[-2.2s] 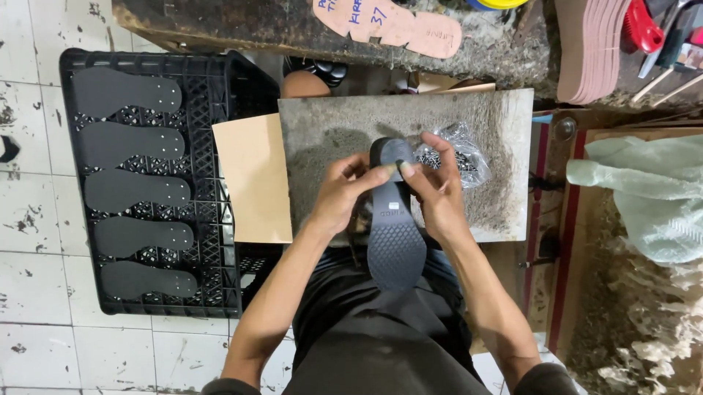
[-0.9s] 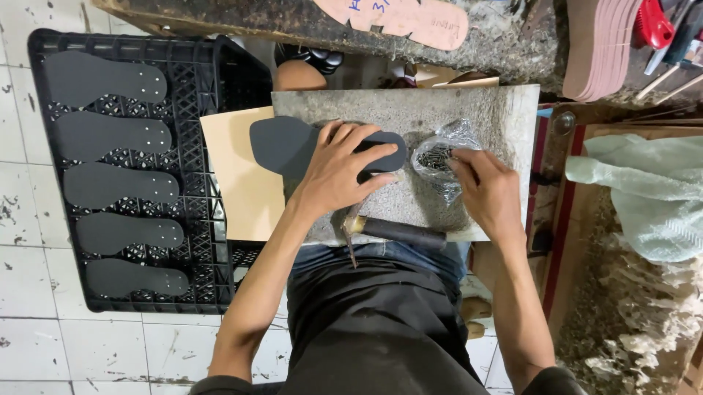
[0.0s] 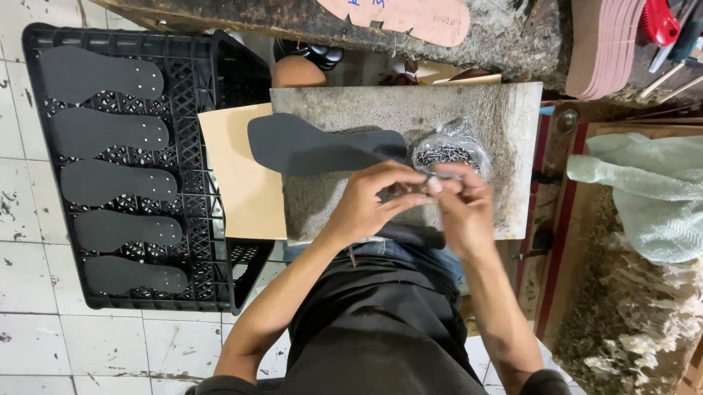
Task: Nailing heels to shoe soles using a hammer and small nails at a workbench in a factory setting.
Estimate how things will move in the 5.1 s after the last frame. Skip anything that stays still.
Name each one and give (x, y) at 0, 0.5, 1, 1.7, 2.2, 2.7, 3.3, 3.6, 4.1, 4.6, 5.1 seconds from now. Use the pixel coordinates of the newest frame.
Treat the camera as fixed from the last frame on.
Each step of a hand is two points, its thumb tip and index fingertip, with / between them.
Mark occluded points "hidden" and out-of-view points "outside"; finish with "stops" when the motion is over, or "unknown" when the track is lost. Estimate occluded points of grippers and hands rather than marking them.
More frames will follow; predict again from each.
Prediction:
cobbler's hammer with black grip: (387, 230) (374, 227) (435, 216) (453, 185) (439, 174) (422, 171) (415, 183) (419, 181) (438, 186) (419, 176) (376, 236)
small metal nail: (429, 176) (396, 144) (397, 140) (390, 134) stops
left hand: (425, 198)/(429, 182) (397, 146)/(389, 146) (399, 142)/(391, 145) (391, 138)/(389, 144) (386, 149)/(380, 135) (380, 176)/(370, 127) (381, 180)/(368, 132) (379, 177)/(368, 129) (376, 177)/(367, 134) (370, 180)/(367, 133) (376, 164)/(389, 141)
right hand: (434, 181)/(436, 166) (376, 242)/(378, 216) (423, 243)/(435, 219) (425, 212)/(440, 192) (430, 202)/(433, 178) (420, 192)/(427, 163) (430, 209)/(427, 199) (407, 199)/(415, 178) (423, 205)/(425, 198) (412, 208)/(418, 190) (431, 184)/(437, 177)

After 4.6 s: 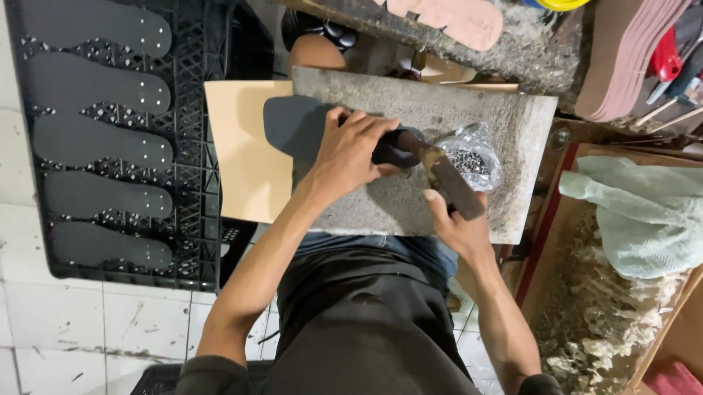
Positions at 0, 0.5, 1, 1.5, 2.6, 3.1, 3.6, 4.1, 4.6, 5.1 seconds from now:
cobbler's hammer with black grip: (442, 174) (396, 229) (396, 229) (396, 229) (470, 202) (467, 193) (450, 185) (477, 228) (454, 188) (396, 231)
small metal nail: hidden hidden (463, 166) (436, 186) (421, 148) (420, 146) (420, 151) stops
left hand: (389, 173)/(394, 125) (400, 158)/(419, 135) (424, 166)/(422, 158) (432, 193)/(429, 182) (419, 144)/(409, 154) (418, 154)/(412, 151) (394, 163)/(398, 121) (392, 164)/(397, 120) (395, 161)/(397, 119) (396, 155)/(423, 140)
right hand: (425, 205)/(432, 187) (451, 183)/(458, 177) (465, 168)/(470, 169) (425, 185)/(427, 187) (447, 215)/(463, 206) (442, 213)/(444, 210) (439, 214)/(440, 203) (439, 221)/(432, 213) (438, 206)/(440, 201) (399, 242)/(415, 226)

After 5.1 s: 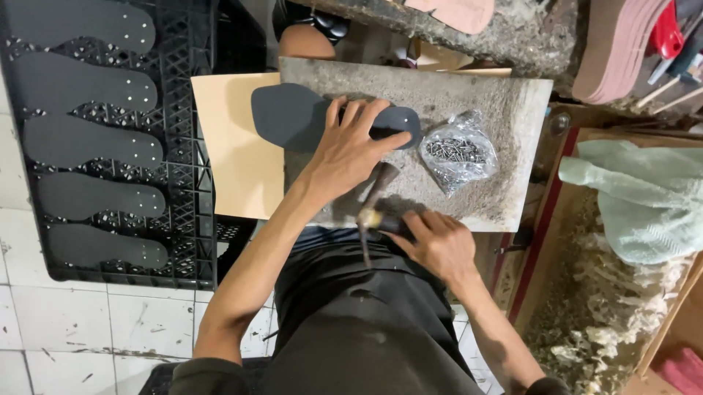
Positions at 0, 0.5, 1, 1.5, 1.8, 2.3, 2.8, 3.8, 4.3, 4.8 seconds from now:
cobbler's hammer with black grip: (387, 222) (387, 216) (387, 216) (387, 216) (387, 216) (399, 221) (446, 167) (476, 186) (492, 235) (429, 162)
small metal nail: hidden hidden (453, 151) (424, 171) (407, 167) (400, 127) (396, 126) stops
left hand: (386, 145)/(412, 127) (370, 143)/(382, 131) (377, 147)/(382, 144) (408, 175)/(410, 154) (400, 169)/(398, 163) (403, 128)/(396, 130) (395, 127)/(391, 132) (385, 166)/(381, 118) (368, 162)/(373, 123) (367, 160)/(374, 119)
right hand: (393, 234)/(408, 217) (448, 151)/(451, 150) (457, 151)/(460, 149) (428, 174)/(441, 147) (405, 182)/(414, 169) (410, 241)/(407, 218) (436, 193)/(444, 164) (469, 218)/(465, 190) (457, 240)/(431, 203) (418, 195)/(431, 179)

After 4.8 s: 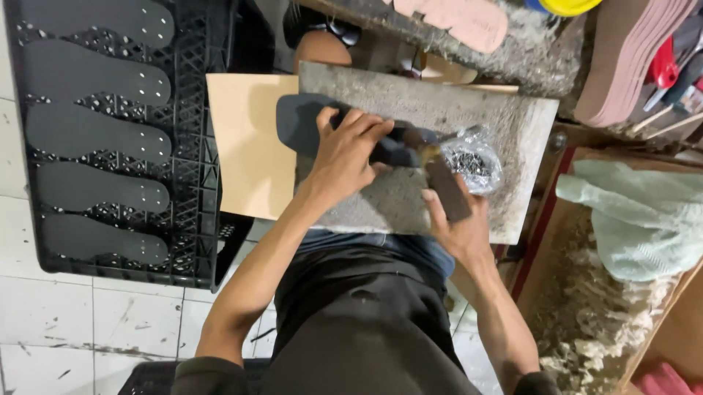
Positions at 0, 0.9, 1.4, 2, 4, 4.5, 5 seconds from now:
cobbler's hammer with black grip: (438, 173) (397, 226) (397, 226) (397, 226) (524, 257) (443, 186) (466, 218)
small metal nail: hidden hidden (476, 160) (419, 174) (408, 150) stops
left hand: (380, 168)/(390, 128) (389, 153)/(404, 142) (415, 158)/(422, 148) (417, 178)/(417, 175) (389, 164)/(396, 117) stops
right hand: (425, 205)/(437, 190) (454, 165)/(463, 157) (475, 166)/(476, 161) (413, 204)/(433, 179) (482, 258)/(479, 225) (428, 206)/(435, 181) (420, 209)/(424, 193)

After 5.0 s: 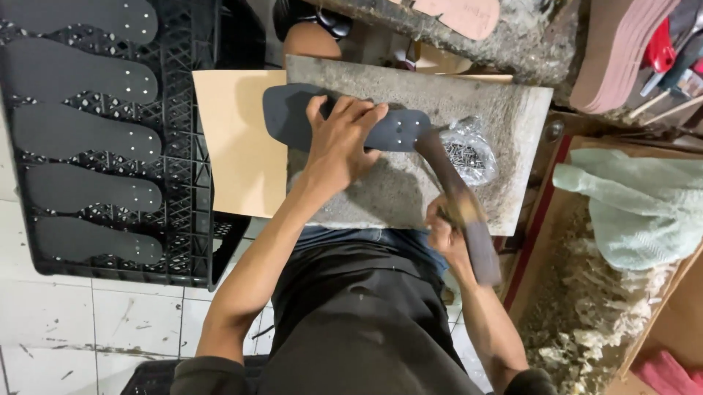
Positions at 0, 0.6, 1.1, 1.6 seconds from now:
black shoe sole with heel: (347, 123) (348, 126) (335, 132) (120, 86)
cobbler's hammer with black grip: (459, 208) (405, 209) (380, 211) (380, 211)
left hand: (378, 153)/(384, 111) (377, 150)/(382, 108) (365, 122)/(339, 90) (93, 73)/(90, 80)
right hand: (412, 201)/(417, 184) (407, 225)/(420, 211) (362, 162)/(390, 110) (136, 111)/(128, 68)

